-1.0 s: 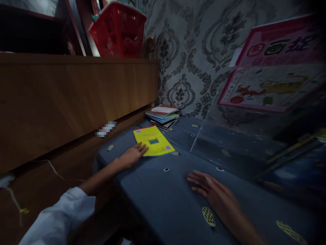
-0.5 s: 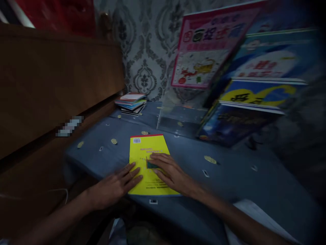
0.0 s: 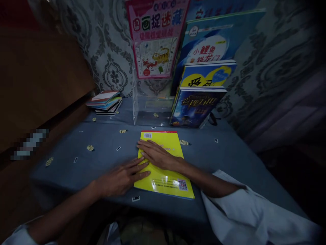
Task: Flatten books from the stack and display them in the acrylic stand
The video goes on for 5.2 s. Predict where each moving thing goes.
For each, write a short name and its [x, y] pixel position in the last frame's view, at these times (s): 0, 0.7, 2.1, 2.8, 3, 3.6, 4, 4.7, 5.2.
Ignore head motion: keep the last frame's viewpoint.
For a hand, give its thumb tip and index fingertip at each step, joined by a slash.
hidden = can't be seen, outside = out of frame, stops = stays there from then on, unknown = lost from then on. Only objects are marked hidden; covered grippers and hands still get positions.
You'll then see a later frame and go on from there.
left hand: [132, 180]/[150, 173] [140, 156]/[146, 150] [173, 137]/[177, 136] [178, 195]/[193, 198] [172, 182]/[183, 185] [141, 148]/[146, 146] [133, 193]/[142, 190] [131, 194]/[141, 190] [132, 195]/[142, 190]
right hand: [141, 153]/[135, 147] [173, 145]/[168, 139] [184, 139]/[178, 126] [176, 142]/[174, 134] [176, 143]/[173, 135] [175, 143]/[172, 139] [174, 143]/[171, 139] [138, 151]/[137, 140] [167, 145]/[167, 136]

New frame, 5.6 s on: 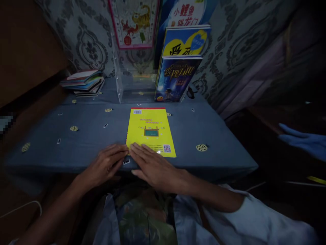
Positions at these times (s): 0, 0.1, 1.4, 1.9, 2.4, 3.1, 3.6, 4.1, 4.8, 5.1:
yellow book with red stripe: [151, 131] [151, 131] [151, 131] [151, 131] [151, 131] [151, 131] [148, 133] [137, 133] [138, 130] [139, 129]
left hand: [123, 158]/[133, 153] [123, 158]/[133, 154] [137, 115]/[140, 113] [165, 112]/[167, 112] [164, 146]/[171, 143] [146, 132]/[149, 121] [136, 120]/[135, 111] [133, 115]/[135, 109] [159, 132]/[154, 130] [156, 126]/[152, 131]
right hand: [132, 171]/[129, 150] [130, 176]/[127, 153] [177, 170]/[166, 153] [178, 170]/[165, 153] [175, 170]/[166, 153] [156, 133]/[147, 125] [148, 116]/[148, 109] [161, 108]/[156, 108] [162, 109]/[156, 107] [165, 102]/[159, 101]

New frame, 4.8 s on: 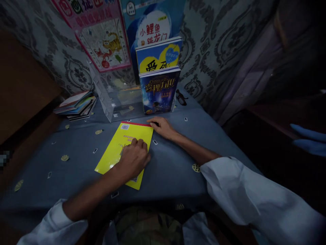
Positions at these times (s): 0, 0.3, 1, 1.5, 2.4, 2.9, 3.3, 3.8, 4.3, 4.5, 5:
yellow book with red stripe: [128, 151] [128, 150] [128, 151] [128, 147] [133, 149] [132, 148] [129, 144] [118, 129] [101, 77] [75, 6] outside
left hand: [149, 153]/[144, 149] [144, 147]/[141, 152] [139, 182]/[144, 158] [139, 174]/[144, 163] [114, 137]/[115, 129] [110, 139]/[115, 130] [104, 137]/[108, 122] [96, 133]/[105, 126] [79, 83]/[88, 79] [52, 24]/[59, 21] [52, 0]/outside
right hand: [151, 124]/[145, 123] [152, 117]/[147, 116] [149, 126]/[145, 127] [144, 134]/[139, 130] [141, 146]/[139, 134] [140, 146]/[138, 133] [136, 134]/[136, 128] [126, 122]/[128, 127] [113, 72]/[113, 76] [99, 5]/[96, 11] outside

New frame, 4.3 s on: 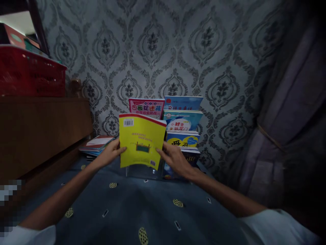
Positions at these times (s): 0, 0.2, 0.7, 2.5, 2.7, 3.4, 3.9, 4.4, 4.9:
yellow book with red stripe: [142, 144] [144, 111] [145, 102] [147, 114] stops
left hand: [130, 148]/[132, 142] [131, 116]/[130, 111] [134, 106]/[135, 100] [137, 118]/[136, 109] [136, 119]/[136, 111] [137, 115]/[137, 111] [137, 115]/[135, 111] [133, 120]/[127, 111] [166, 155]/[164, 150]
right hand: [156, 148]/[152, 147] [159, 117]/[155, 116] [162, 107]/[157, 107] [163, 99]/[160, 89] [163, 100]/[159, 93] [164, 100]/[159, 95] [171, 100]/[168, 89] [199, 136]/[199, 126] [197, 157]/[193, 149]

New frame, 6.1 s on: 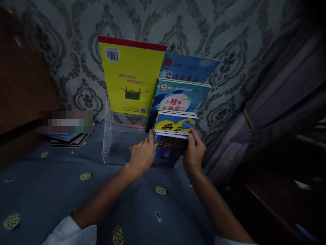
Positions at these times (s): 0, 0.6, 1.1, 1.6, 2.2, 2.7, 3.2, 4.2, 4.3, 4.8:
red-brown and white picture book: [66, 122] [66, 122] [66, 122] [67, 121] [69, 121] [66, 124] [75, 144] [111, 214] [112, 214] [117, 213]
left hand: [156, 143]/[153, 131] [155, 144]/[153, 131] [133, 135]/[133, 127] [75, 129]/[69, 125] [66, 127]/[66, 129] [64, 134]/[68, 132] unknown
right hand: [189, 133]/[187, 125] [188, 134]/[186, 126] [192, 131]/[187, 127] [189, 172]/[186, 163] [160, 190]/[154, 182] [157, 191]/[152, 184] [156, 193]/[151, 188] [131, 213]/[123, 208] [125, 216]/[118, 209] [121, 223]/[112, 208]

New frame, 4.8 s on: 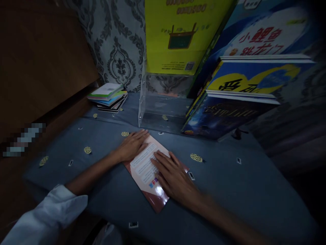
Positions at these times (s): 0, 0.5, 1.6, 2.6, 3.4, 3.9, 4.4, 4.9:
red-brown and white picture book: [153, 165] [158, 170] [161, 175] outside outside outside [170, 207] [167, 182]
left hand: [147, 144]/[150, 135] [145, 150]/[141, 143] [145, 154]/[148, 147] [135, 208]/[133, 194] outside [106, 216]/[112, 201] outside [148, 145]/[153, 141]
right hand: [157, 172]/[149, 161] [167, 165]/[158, 156] [174, 165]/[171, 152] outside/[142, 242] [190, 223]/[188, 203] [186, 210]/[197, 178] [187, 173]/[188, 167] [179, 164]/[170, 156]

